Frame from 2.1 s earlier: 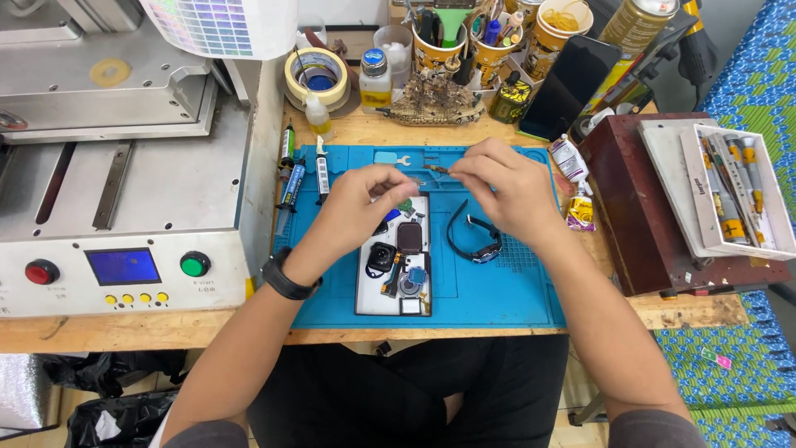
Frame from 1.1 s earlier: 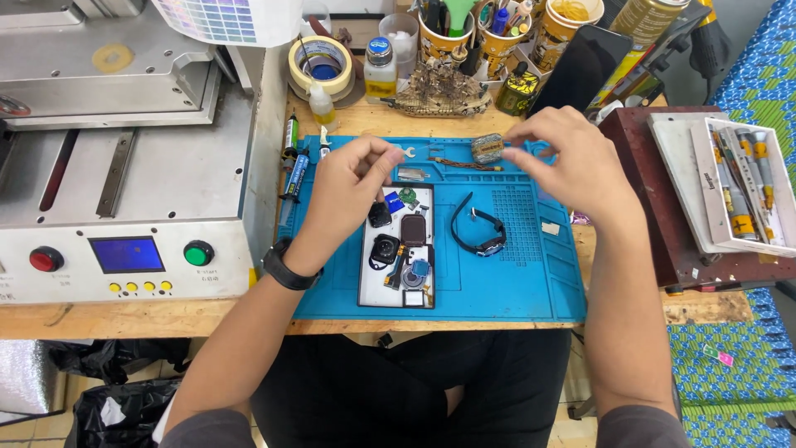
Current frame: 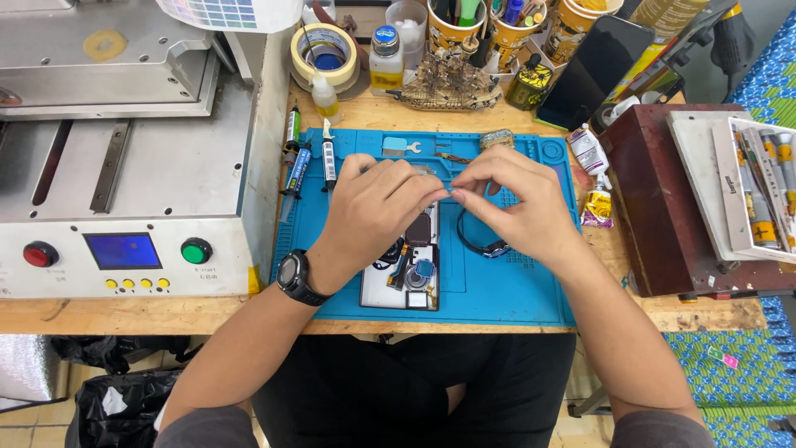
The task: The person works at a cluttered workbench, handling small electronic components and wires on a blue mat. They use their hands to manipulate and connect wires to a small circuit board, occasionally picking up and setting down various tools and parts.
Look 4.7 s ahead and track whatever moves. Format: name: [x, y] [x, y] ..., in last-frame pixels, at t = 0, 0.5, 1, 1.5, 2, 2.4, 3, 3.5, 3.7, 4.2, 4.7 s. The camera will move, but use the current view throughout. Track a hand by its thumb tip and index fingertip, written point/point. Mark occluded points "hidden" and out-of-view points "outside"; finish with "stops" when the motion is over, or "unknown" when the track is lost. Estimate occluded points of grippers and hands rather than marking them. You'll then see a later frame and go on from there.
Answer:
left hand: [443, 187]/[441, 183] [432, 178]/[434, 157] [437, 184]/[431, 189] [404, 152]/[414, 207] [439, 190]/[443, 185] [432, 176]/[433, 202] [441, 196]/[447, 160] [439, 184]/[431, 187] [437, 187]/[426, 190] [425, 171]/[419, 207] [414, 154]/[412, 188]
right hand: [456, 189]/[454, 185] [479, 183]/[476, 183] [475, 187]/[472, 187] [470, 171]/[467, 171] [465, 182]/[456, 183] [466, 183]/[457, 186] [462, 186]/[458, 188] [459, 188]/[453, 187] [461, 185]/[454, 187] [459, 184]/[451, 186] [464, 178]/[460, 180]

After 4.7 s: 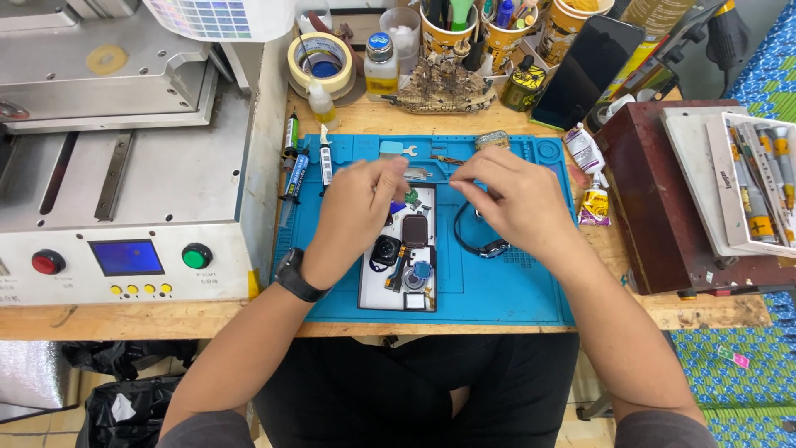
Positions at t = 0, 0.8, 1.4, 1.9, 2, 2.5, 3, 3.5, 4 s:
thin silver wire: [433, 182] [436, 182] [440, 177] [443, 195] [443, 191] [440, 180] [434, 180] [444, 175] [443, 188]
left hand: [406, 158]/[407, 191] [419, 177]/[410, 185] [431, 191]/[425, 148] [429, 186]/[420, 186] [430, 187]/[418, 185] [421, 177]/[410, 185] [413, 167]/[399, 199] [435, 190]/[419, 134] [427, 178]/[420, 181]

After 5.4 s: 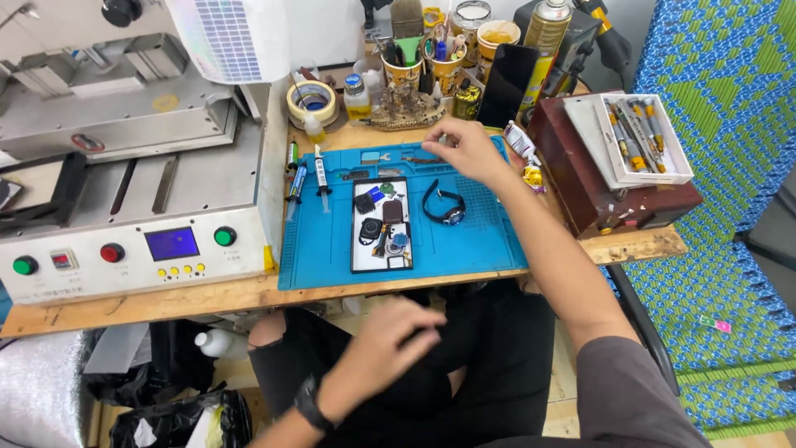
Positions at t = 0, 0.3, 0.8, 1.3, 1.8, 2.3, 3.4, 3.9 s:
left hand: [438, 336]/[442, 322] [417, 156]/[415, 132] [395, 147]/[393, 146] [392, 145]/[382, 147] [399, 141]/[376, 114] [398, 148]/[389, 153] [388, 138]/[381, 163] [400, 150]/[398, 148]
right hand: [424, 144]/[425, 146] [423, 149]/[423, 142] [414, 156]/[412, 151] [416, 144]/[414, 143] [419, 141]/[414, 140] [412, 153]/[407, 152] [416, 145]/[411, 144] [414, 157]/[410, 154]

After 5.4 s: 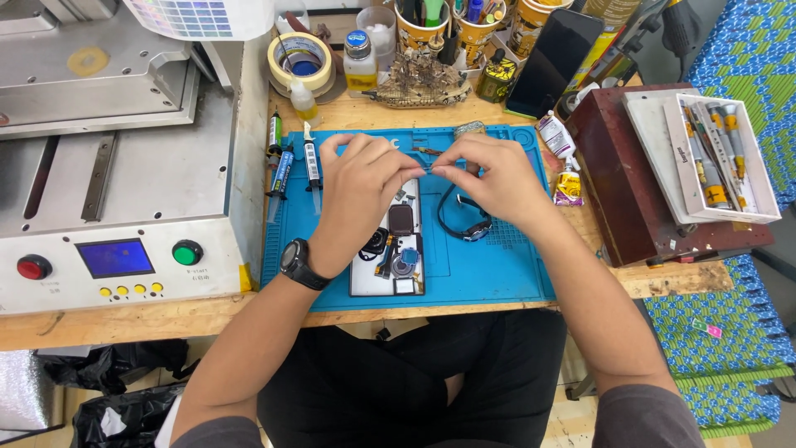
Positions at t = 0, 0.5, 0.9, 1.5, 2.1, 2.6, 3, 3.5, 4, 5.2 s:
thin silver wire: [429, 171] [424, 163] [433, 175] [431, 171] [424, 170] [431, 175] [430, 173] [428, 170] [428, 170] [445, 188]
left hand: [422, 166]/[414, 168] [405, 149]/[410, 193] [426, 175]/[424, 171] [425, 173]/[416, 187] [414, 158]/[412, 198] [424, 173]/[420, 171] [425, 177]/[415, 176] [419, 165]/[405, 181] [419, 166]/[393, 202] [277, 317]/[275, 297]
right hand: [441, 167]/[436, 166] [444, 162]/[437, 163] [439, 168]/[436, 171] [439, 167]/[435, 165] [439, 167]/[434, 166] [439, 173]/[438, 173] [442, 168]/[437, 167] [442, 167]/[436, 166] [444, 162]/[439, 164] [487, 142]/[476, 114]

